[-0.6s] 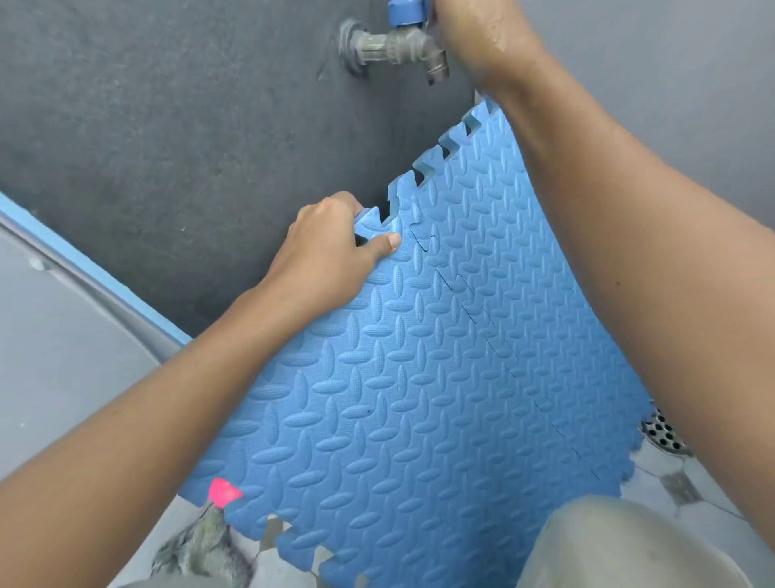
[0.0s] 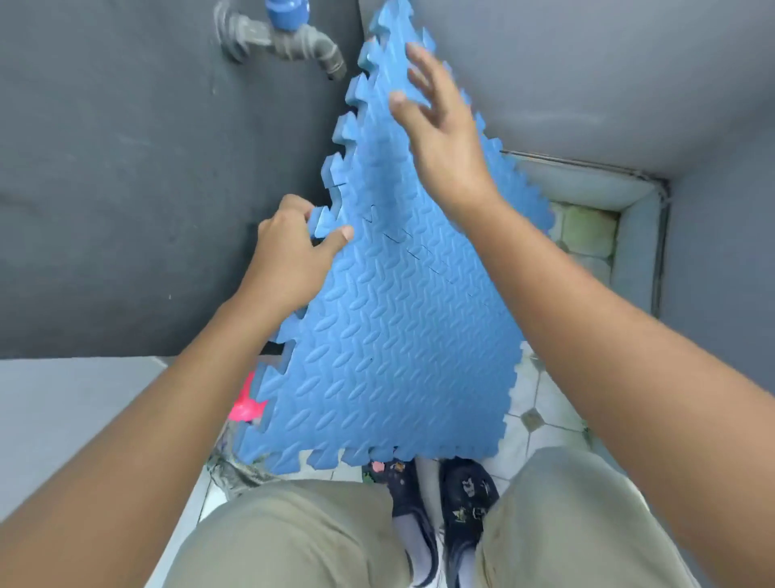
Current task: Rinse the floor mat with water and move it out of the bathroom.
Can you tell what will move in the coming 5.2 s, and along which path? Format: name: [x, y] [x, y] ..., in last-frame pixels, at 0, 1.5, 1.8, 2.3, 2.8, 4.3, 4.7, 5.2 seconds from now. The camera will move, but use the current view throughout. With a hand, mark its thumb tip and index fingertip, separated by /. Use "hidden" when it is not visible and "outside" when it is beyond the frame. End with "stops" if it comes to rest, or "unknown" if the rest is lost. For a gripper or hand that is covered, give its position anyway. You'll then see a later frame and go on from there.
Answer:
blue foam floor mat: [400, 291] [341, 557] outside outside outside outside stops
left hand: [352, 225]/[321, 222] outside outside unknown
right hand: [388, 97]/[387, 76] outside outside outside outside outside outside [241, 468]/[241, 440]

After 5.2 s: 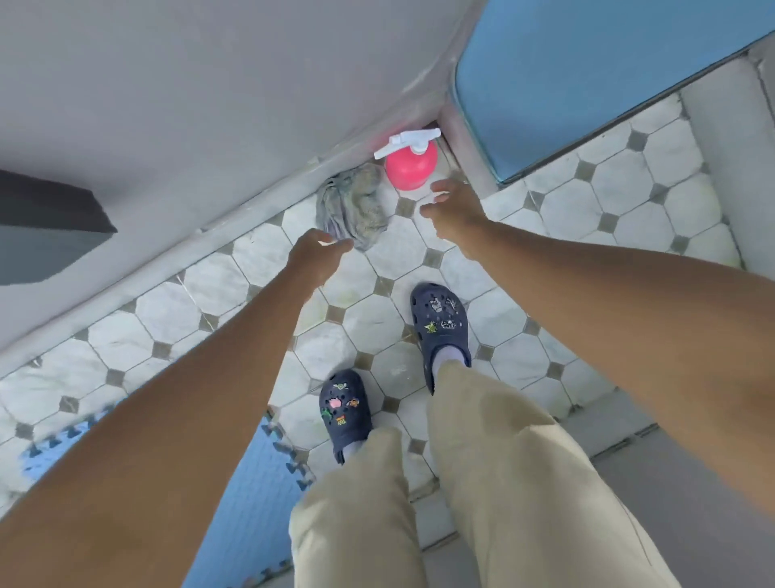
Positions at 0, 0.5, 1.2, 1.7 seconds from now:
pink spray bottle: [411, 161] [410, 161] outside hidden
crumpled gray rag: [354, 206] [357, 202] outside hidden
left hand: [352, 238]/[335, 242] [376, 203]/[330, 209] outside unknown
right hand: [420, 210]/[427, 190] [411, 163]/[415, 142] unknown

